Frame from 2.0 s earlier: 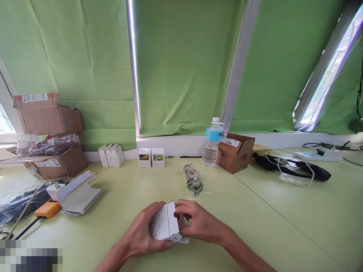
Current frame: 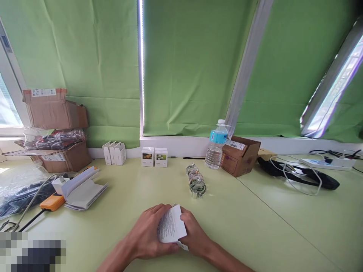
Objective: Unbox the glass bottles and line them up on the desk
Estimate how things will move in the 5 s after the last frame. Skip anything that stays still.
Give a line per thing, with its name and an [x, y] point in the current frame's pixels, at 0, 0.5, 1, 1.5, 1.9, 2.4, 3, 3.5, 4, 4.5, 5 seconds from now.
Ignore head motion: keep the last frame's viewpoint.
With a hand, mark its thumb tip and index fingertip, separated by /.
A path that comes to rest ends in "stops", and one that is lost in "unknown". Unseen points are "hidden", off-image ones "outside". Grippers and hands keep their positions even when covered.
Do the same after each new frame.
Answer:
white printed carton: [171, 226] [160, 219] [154, 218] [137, 211] stops
round glass bottle: hidden [173, 218] [174, 220] [179, 220] [177, 225] [174, 223] [177, 220] [168, 210] [174, 216] [173, 213] [173, 213]
gold bottle cap: hidden [182, 213] [188, 209] [191, 209] [187, 213] [181, 211] [189, 199] [179, 235] stops
small gold spray top: hidden hidden hidden hidden hidden hidden [178, 210] [169, 200] [177, 207] [186, 212] [187, 232]
left hand: [178, 253]/[177, 214] [165, 239]/[165, 208] [160, 234]/[159, 209] [171, 224]/[166, 200] [180, 233]/[180, 226] [178, 232]/[178, 227] [176, 227]/[175, 216] [167, 215]/[168, 205] [174, 221]/[177, 214] [172, 218]/[172, 206] [170, 217]/[171, 205]
right hand: [173, 234]/[174, 234] [177, 219]/[177, 220] [183, 213]/[187, 215] [188, 212]/[195, 216] [181, 213]/[190, 219] [177, 217]/[177, 213] [185, 203]/[183, 195] [181, 243]/[176, 237] [177, 210]/[176, 208] [189, 213]/[188, 217] [192, 222]/[191, 224]

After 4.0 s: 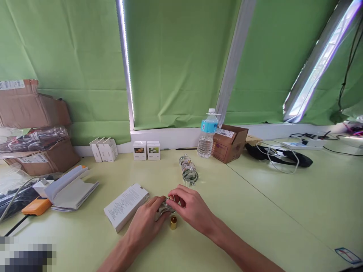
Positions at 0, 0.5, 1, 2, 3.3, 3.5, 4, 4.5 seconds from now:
round glass bottle: [167, 206] [166, 203] [166, 203] [193, 183] stops
gold bottle cap: [173, 222] [173, 222] [173, 222] [173, 222] [190, 197] stops
small gold spray top: [170, 197] [179, 201] [180, 219] [180, 219] [180, 219] [180, 219] [180, 217] [196, 195]
left hand: [168, 211]/[170, 203] [166, 208]/[166, 197] [164, 207]/[165, 196] [165, 209]/[167, 201] [163, 210]/[166, 201] [163, 210]/[166, 201] [163, 210]/[167, 202] [163, 211]/[168, 204]
right hand: [169, 201]/[169, 199] [182, 202]/[181, 205] [185, 210]/[185, 212] [198, 187]/[198, 184] [195, 196]/[190, 192] [193, 194]/[191, 194] [188, 221]/[185, 219] [205, 197]/[201, 201]

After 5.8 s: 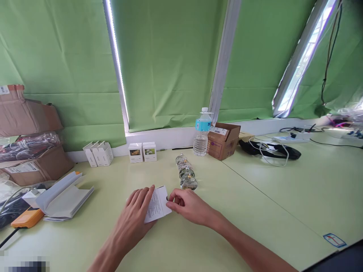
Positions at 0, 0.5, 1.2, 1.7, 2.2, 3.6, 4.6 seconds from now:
white cardboard insert: [163, 201] [167, 194] [172, 183] [148, 192] [139, 184] [52, 183] [54, 190]
left hand: [152, 214]/[156, 188] [152, 214]/[153, 185] [159, 221]/[165, 203] [142, 193]/[142, 184] [133, 187]/[132, 180] [60, 202]/[52, 189] [64, 195]/[58, 196]
right hand: [169, 203]/[171, 205] [174, 193]/[184, 200] [187, 173]/[191, 184] [186, 175]/[182, 193] [192, 185]/[195, 201] [167, 197]/[165, 209] [164, 205]/[165, 218]

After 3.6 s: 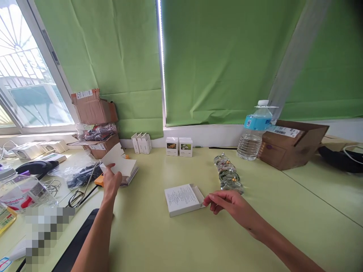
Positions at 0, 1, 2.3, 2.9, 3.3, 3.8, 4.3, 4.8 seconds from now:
white printed carton: [183, 199] [183, 199] [183, 199] [190, 198] [192, 184] [159, 162] [151, 145] [151, 144]
left hand: [120, 175]/[115, 165] [123, 171]/[119, 170] [146, 172]/[142, 172] [195, 213]/[189, 188] [185, 191]/[186, 185] [163, 178]/[163, 170] [162, 157]/[155, 154] [161, 156]/[157, 154]
right hand: [210, 194]/[206, 205] [207, 201]/[206, 214] [207, 204]/[206, 215] [207, 203]/[199, 201] [216, 194]/[206, 184] [211, 202]/[202, 200] [212, 204]/[203, 203] [213, 206]/[205, 205]

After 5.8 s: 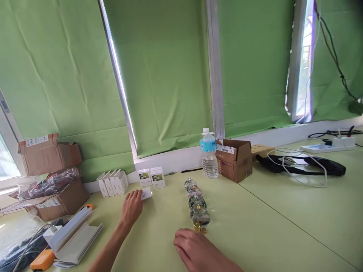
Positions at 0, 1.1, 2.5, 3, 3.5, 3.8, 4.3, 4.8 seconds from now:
white printed carton: [144, 195] [160, 257] [165, 264] [163, 262] [162, 262] [159, 259] stops
left hand: [141, 199]/[144, 194] [165, 269]/[157, 225] outside/[164, 245] outside/[165, 246] outside/[166, 249] outside/[162, 246] outside/[163, 245] outside/[164, 247]
right hand: [180, 248]/[177, 255] [167, 245]/[160, 254] [175, 254]/[169, 238] [177, 259]/[168, 258] [172, 253]/[174, 266] outside [172, 270]/outside outside

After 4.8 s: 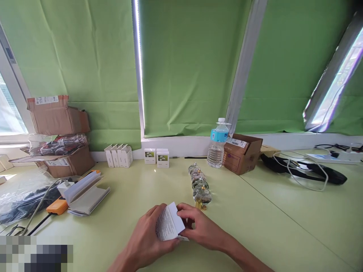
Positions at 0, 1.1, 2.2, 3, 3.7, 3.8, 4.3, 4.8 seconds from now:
white printed carton: [169, 223] [173, 233] [174, 230] [136, 226] stops
white cardboard insert: hidden hidden hidden [173, 228] [172, 224] [170, 224] [161, 215] [159, 202]
round glass bottle with gold cap: hidden hidden hidden hidden [185, 219] [185, 218] [179, 213] [182, 217]
left hand: [176, 242]/[172, 213] [179, 263]/[180, 222] [180, 258]/[177, 223] [178, 256]/[177, 212] [175, 255]/[175, 212] [174, 255]/[173, 210] [164, 237]/[164, 202] [171, 216]/[165, 192]
right hand: [180, 234]/[177, 234] [178, 245]/[176, 244] [174, 242]/[176, 241] [178, 236]/[177, 234] [181, 227]/[183, 228] [183, 223]/[184, 225] [189, 209]/[189, 210] [192, 213]/[196, 216]

